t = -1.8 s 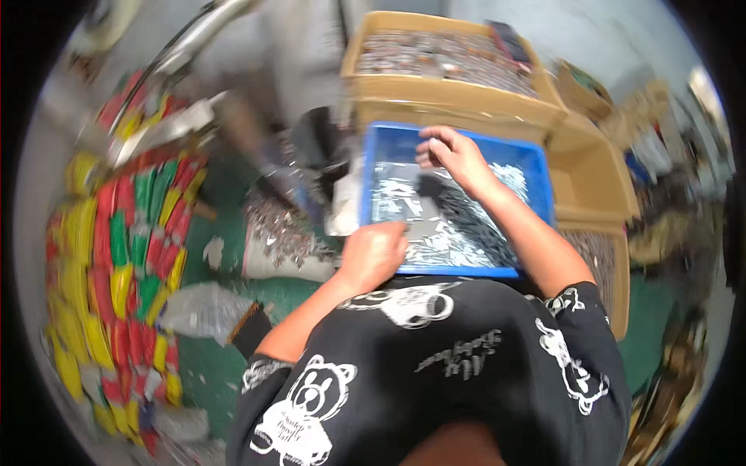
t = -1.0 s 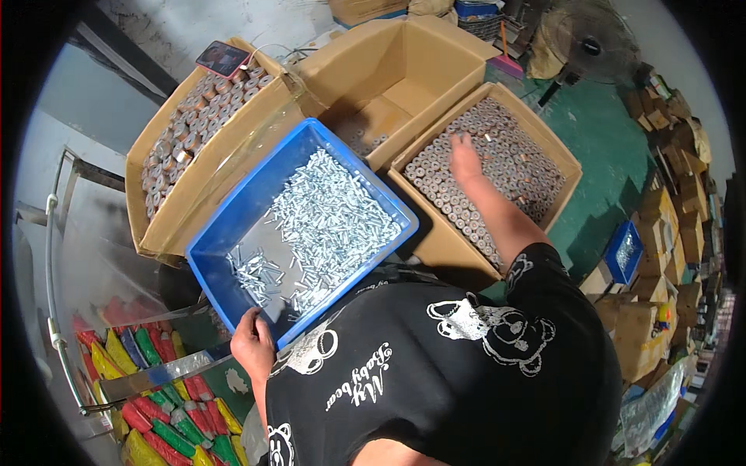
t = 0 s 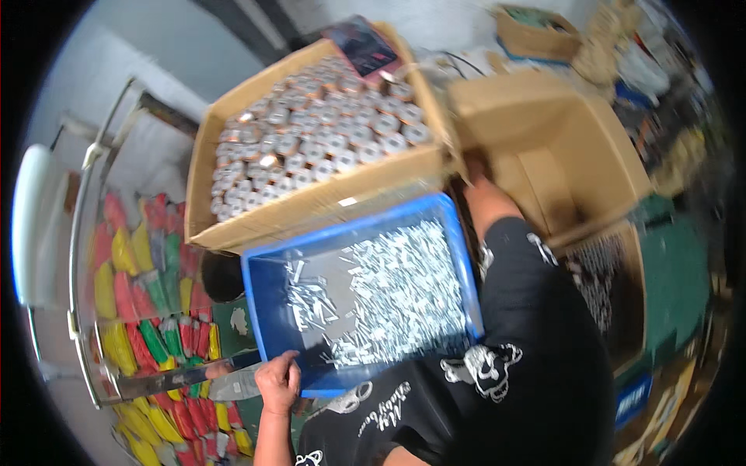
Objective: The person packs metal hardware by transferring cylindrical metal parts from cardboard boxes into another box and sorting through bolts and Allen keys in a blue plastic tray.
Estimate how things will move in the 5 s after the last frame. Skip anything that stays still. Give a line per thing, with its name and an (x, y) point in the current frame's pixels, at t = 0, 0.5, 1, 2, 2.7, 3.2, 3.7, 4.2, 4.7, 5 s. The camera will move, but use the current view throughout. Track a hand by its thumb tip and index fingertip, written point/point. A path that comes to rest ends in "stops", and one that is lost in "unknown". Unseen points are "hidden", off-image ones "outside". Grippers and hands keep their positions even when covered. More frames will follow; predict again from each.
left hand: (288, 369)/(291, 362) (294, 376)/(293, 369) (301, 370)/(299, 364) (298, 365)/(298, 357) (289, 363)/(289, 355) (296, 363)/(295, 358) (305, 365)/(303, 365) (308, 369)/(307, 368) (307, 368)/(305, 366) (294, 368)/(294, 358)
right hand: (433, 162)/(433, 158) (450, 152)/(447, 158) (282, 152)/(277, 130) (332, 287)/(323, 273) (395, 299)/(375, 282) (389, 265)/(387, 260) (323, 254)/(326, 251) (286, 271)/(290, 268) (217, 285)/(214, 273) (470, 237)/(461, 228)

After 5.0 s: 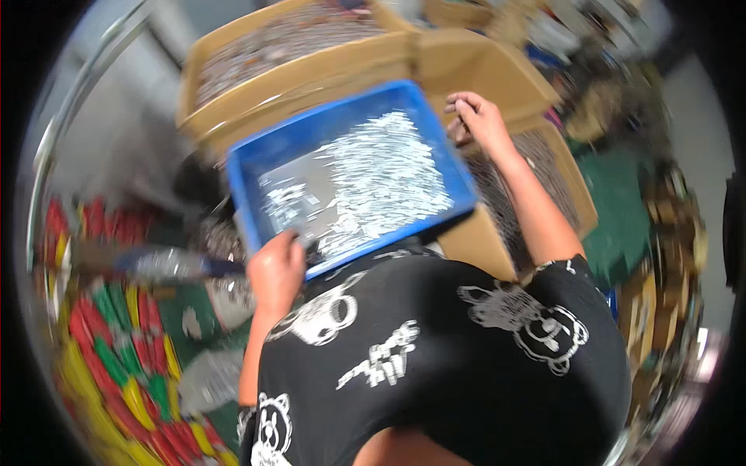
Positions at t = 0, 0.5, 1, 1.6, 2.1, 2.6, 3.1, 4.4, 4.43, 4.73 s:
left hand: (296, 243)/(295, 234) (285, 245)/(287, 237) (278, 171)/(276, 173) (267, 176)/(268, 182) (302, 205)/(294, 190) (289, 263)/(290, 252) (298, 254)/(296, 248) (300, 237)/(297, 238) (299, 237)/(295, 236) (294, 236)/(290, 233)
right hand: (459, 107)/(449, 105) (499, 155)/(502, 149) (519, 153)/(520, 147) (463, 86)/(459, 90) (409, 102)/(409, 104) (418, 134)/(418, 136) (445, 51)/(438, 56) (343, 217)/(330, 214) (346, 228)/(329, 225) (345, 248)/(323, 253)

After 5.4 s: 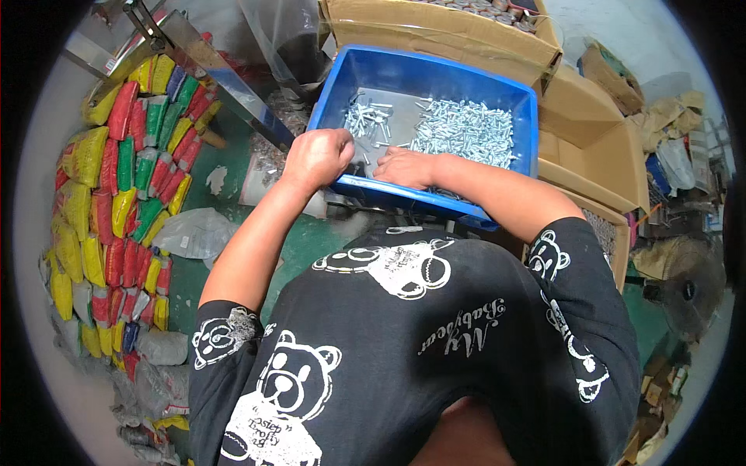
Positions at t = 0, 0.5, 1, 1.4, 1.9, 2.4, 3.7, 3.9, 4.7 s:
silver bolt: hidden hidden (519, 108) (508, 108) (462, 90) hidden hidden hidden hidden
left hand: (349, 145)/(347, 143) (355, 146)/(348, 151) (358, 150)/(350, 156) (360, 154)/(352, 158) (360, 156)/(352, 162) (362, 156)/(353, 162) (364, 156)/(356, 161) (365, 154)/(358, 160) (344, 141)/(342, 140)
right hand: (392, 191)/(379, 186) (458, 183)/(450, 175) (509, 112)/(505, 112) (512, 100)/(503, 105) (468, 84)/(462, 86) (443, 116)/(449, 119) (358, 96)/(374, 101) (316, 46)/(325, 48) (601, 263)/(600, 258)

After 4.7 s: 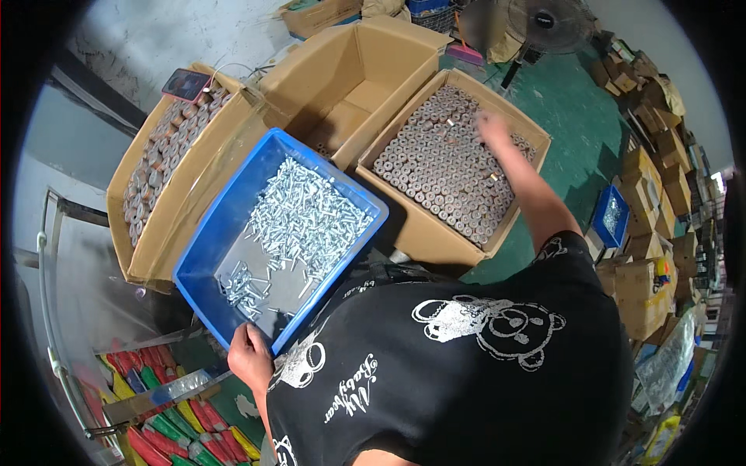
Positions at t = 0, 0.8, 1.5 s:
left hand: (249, 327)/(248, 326) (252, 338)/(253, 339) (261, 335)/(262, 338)
right hand: (474, 115)/(468, 113) (309, 119)/(313, 118) (299, 96)/(301, 104)

